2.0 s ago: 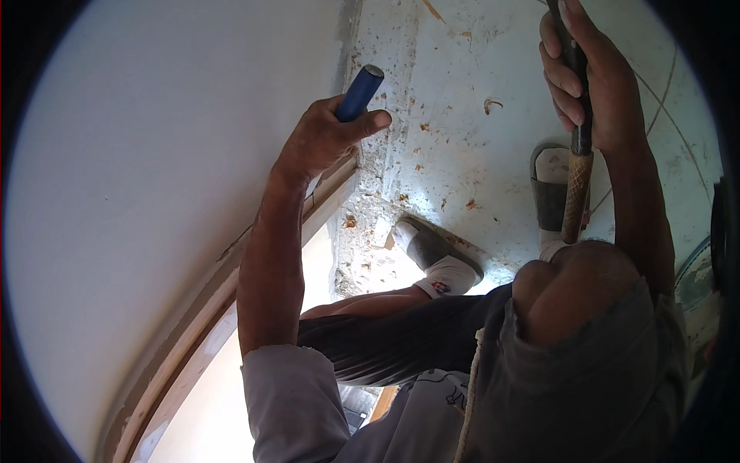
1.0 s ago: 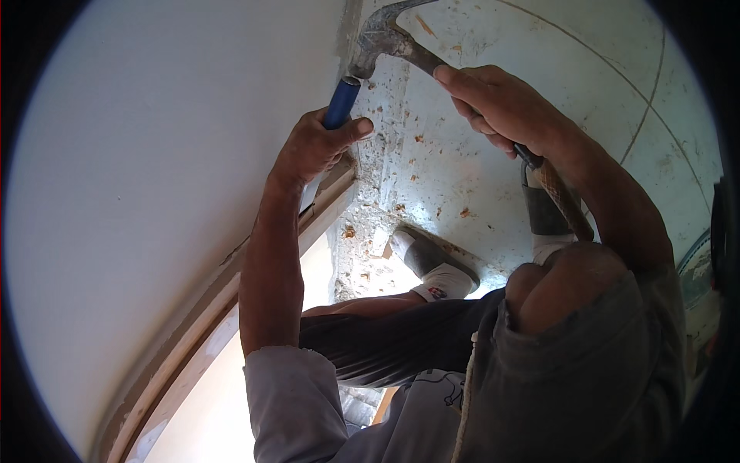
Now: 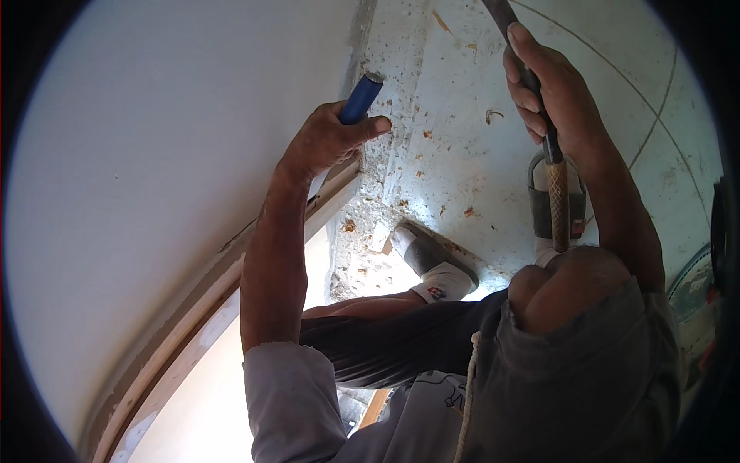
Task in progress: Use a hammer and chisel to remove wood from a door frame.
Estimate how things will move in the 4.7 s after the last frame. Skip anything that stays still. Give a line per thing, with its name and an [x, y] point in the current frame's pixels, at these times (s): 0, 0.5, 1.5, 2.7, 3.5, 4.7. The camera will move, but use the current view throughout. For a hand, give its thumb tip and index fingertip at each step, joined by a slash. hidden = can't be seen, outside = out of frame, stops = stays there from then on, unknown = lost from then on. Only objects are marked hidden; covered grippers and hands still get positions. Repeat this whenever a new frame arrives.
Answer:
blue-handled chisel: [353, 111] [353, 108] [348, 116] [413, 139] [397, 130] [375, 104]
claw hammer: [530, 79] [538, 72] [484, 83] [516, 83] [534, 109] [574, 47]
left hand: [391, 124]/[360, 138] [389, 123]/[360, 137] [384, 129]/[357, 143] [429, 148]/[403, 151] [400, 139]/[386, 144] [380, 125]/[371, 131]
right hand: [511, 35]/[518, 89] [500, 29]/[512, 83] [469, 77]/[494, 123] [512, 68]/[520, 108] [527, 109]/[531, 150] [568, 33]/[553, 83]

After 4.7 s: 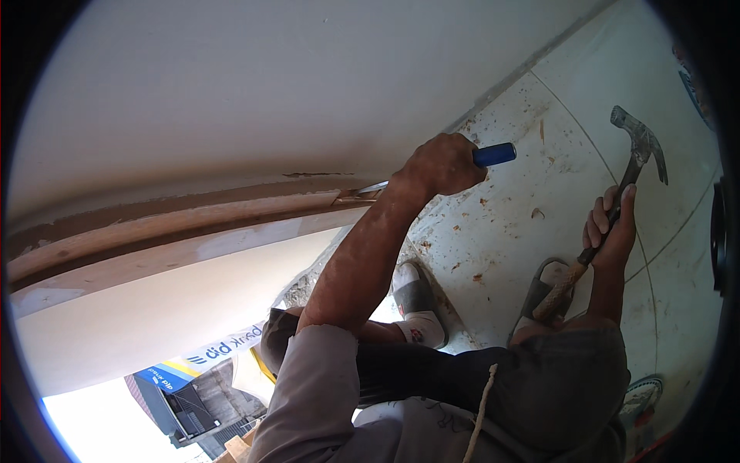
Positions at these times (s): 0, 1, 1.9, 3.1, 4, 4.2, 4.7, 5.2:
blue-handled chisel: [481, 157] [489, 166] [451, 155] [454, 128] [460, 147] [461, 152] [455, 147] [460, 150]
claw hammer: [622, 194] [687, 266] [575, 245] [546, 256] [587, 240] [556, 234] [574, 244] [589, 256]
left hand: [477, 174]/[463, 174] [501, 185]/[476, 177] [471, 179]/[447, 168] [488, 145]/[451, 152] [483, 171]/[444, 167] [482, 177]/[446, 171] [476, 168]/[445, 164] [481, 173]/[447, 170]
right hand: [623, 185]/[599, 209] [671, 256]/[664, 279] [559, 259]/[556, 273] [530, 271]/[530, 281] [584, 244]/[565, 262] [557, 246]/[541, 272] [574, 232]/[554, 264] [608, 235]/[579, 255]

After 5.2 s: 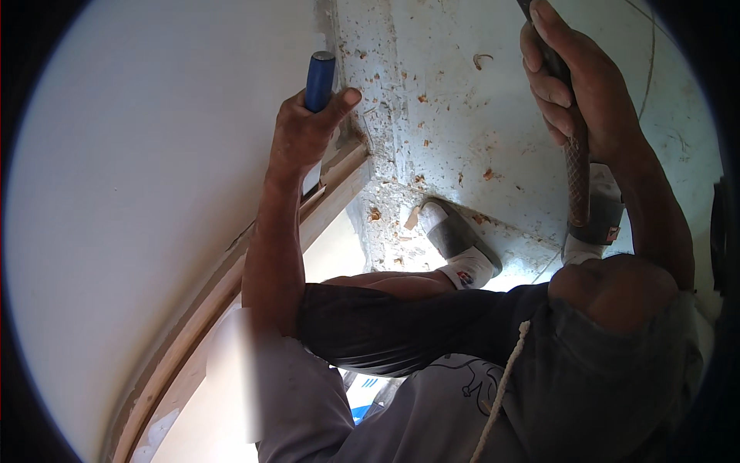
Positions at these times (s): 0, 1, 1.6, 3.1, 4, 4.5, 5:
blue-handled chisel: [317, 98] [308, 106] [320, 91] [289, 104] [218, 146] [225, 150] [233, 149]
claw hammer: [553, 60] [451, 70] [547, 55] [527, 102] [527, 107] stops
left hand: [356, 93]/[331, 123] [349, 98]/[325, 124] [356, 87]/[330, 112] [327, 82]/[315, 129] [245, 105]/[255, 145] [248, 108]/[257, 153] [266, 116]/[269, 155]
right hand: [543, 6]/[541, 70] [451, 69]/[497, 117] [517, 5]/[525, 74] [532, 105]/[540, 144] [527, 107]/[537, 146] unknown

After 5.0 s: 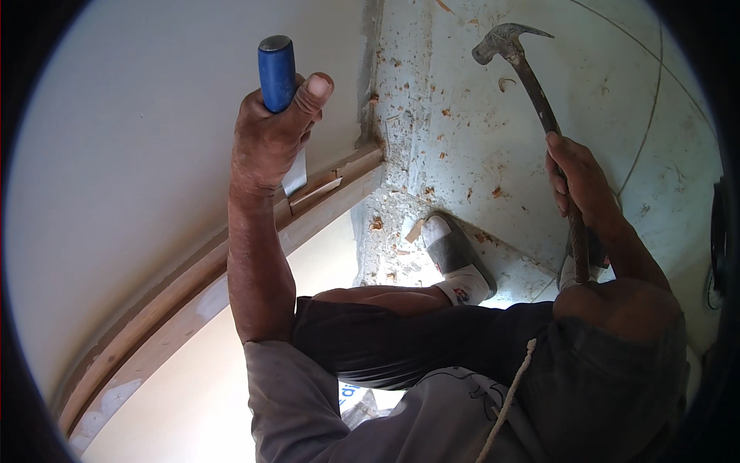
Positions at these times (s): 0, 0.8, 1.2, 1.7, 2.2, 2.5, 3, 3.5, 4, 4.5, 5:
blue-handled chisel: [279, 98] [298, 97] [320, 89] [315, 89] [325, 77] [325, 82] [305, 81] [321, 86] [327, 82] stops
claw hammer: [550, 127] [555, 123] [604, 111] [569, 129] [512, 88] [508, 76] [490, 67] [550, 106] [593, 91] [610, 79] [577, 68]
left hand: [325, 72]/[309, 117] [348, 77]/[324, 123] [375, 82]/[338, 120] [366, 78]/[333, 113] [370, 74]/[336, 106] [370, 73]/[337, 105] [345, 69]/[319, 105] [364, 79]/[331, 109] [369, 75]/[335, 105] stops
right hand: [552, 132]/[555, 169] [558, 132]/[560, 168] [620, 92]/[587, 140] [574, 88]/[561, 161] [525, 89]/[542, 156] [537, 55]/[542, 130] [492, 71]/[525, 138] [542, 68]/[543, 143] [573, 26]/[573, 111] outside/[584, 41] [574, 2]/[557, 66]

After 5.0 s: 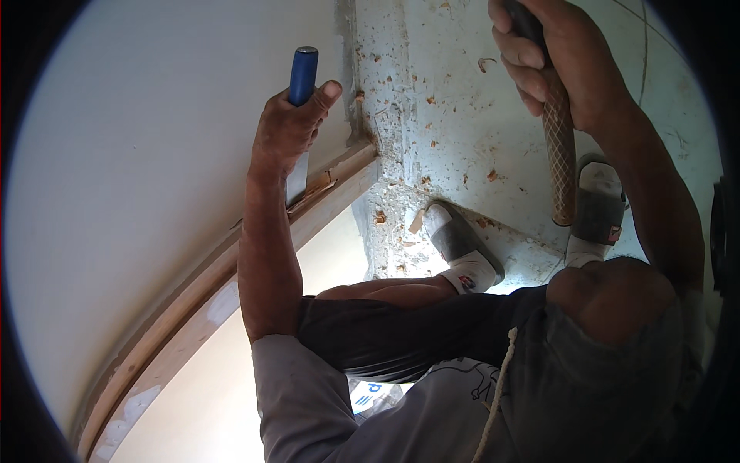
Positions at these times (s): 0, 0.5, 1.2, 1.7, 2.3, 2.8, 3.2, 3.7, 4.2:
blue-handled chisel: [301, 94] [298, 100] [306, 112] [294, 113] [397, 137] [259, 126] [297, 112] [336, 103] [336, 101]
claw hammer: [532, 32] [451, 41] [448, 86] [277, 241] [485, 142] [466, 137] [468, 120] [541, 42] [480, 18]
left hand: [338, 81]/[314, 113] [335, 91]/[311, 119] [343, 103]/[320, 126] [334, 108]/[313, 128] [451, 150]/[411, 152] [296, 97]/[291, 134] [337, 93]/[316, 132] [377, 106]/[351, 124] [377, 103]/[353, 122]
right hand: outside/[511, 36] [453, 46]/[487, 109] [472, 60]/[505, 128] [462, 98]/[503, 153] [520, 140]/[540, 135] [507, 141]/[528, 135] [509, 136]/[528, 134] [588, 58]/[565, 119] [511, 55]/[524, 118]

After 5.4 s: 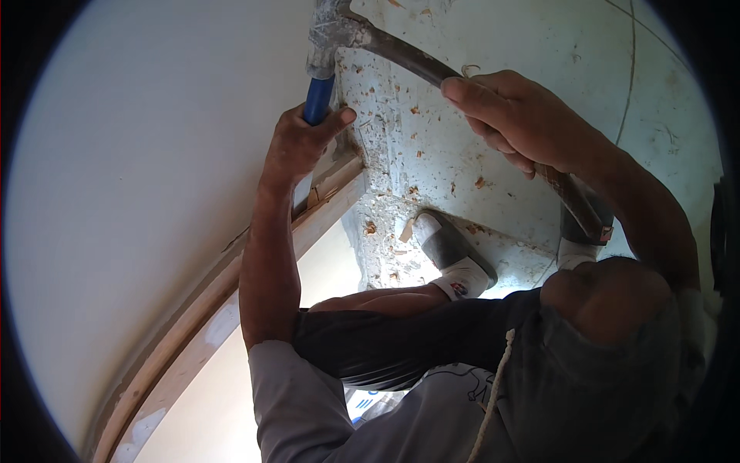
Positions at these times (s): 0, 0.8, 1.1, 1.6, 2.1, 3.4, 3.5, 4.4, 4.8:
blue-handled chisel: [314, 112] [319, 113] [425, 190] [177, 191] [137, 222] [168, 196] [170, 196] [163, 209] [164, 200]
claw hammer: [442, 76] [467, 70] [517, 111] [510, 120] [457, 159] stops
left hand: [353, 108]/[325, 129] [358, 115]/[334, 138] [440, 201]/[418, 192] [174, 155]/[213, 164] [99, 215]/[145, 187] [147, 173]/[190, 159] [150, 172]/[193, 159] [139, 187]/[186, 165] [146, 175]/[190, 158]
right hand: [446, 89]/[496, 133] [470, 75]/[508, 132] [518, 110]/[535, 146] [502, 125]/[524, 141] [347, 205]/[323, 183] [319, 191]/[332, 188] [322, 187]/[333, 187] [289, 227]/[290, 222] [354, 162]/[362, 160]

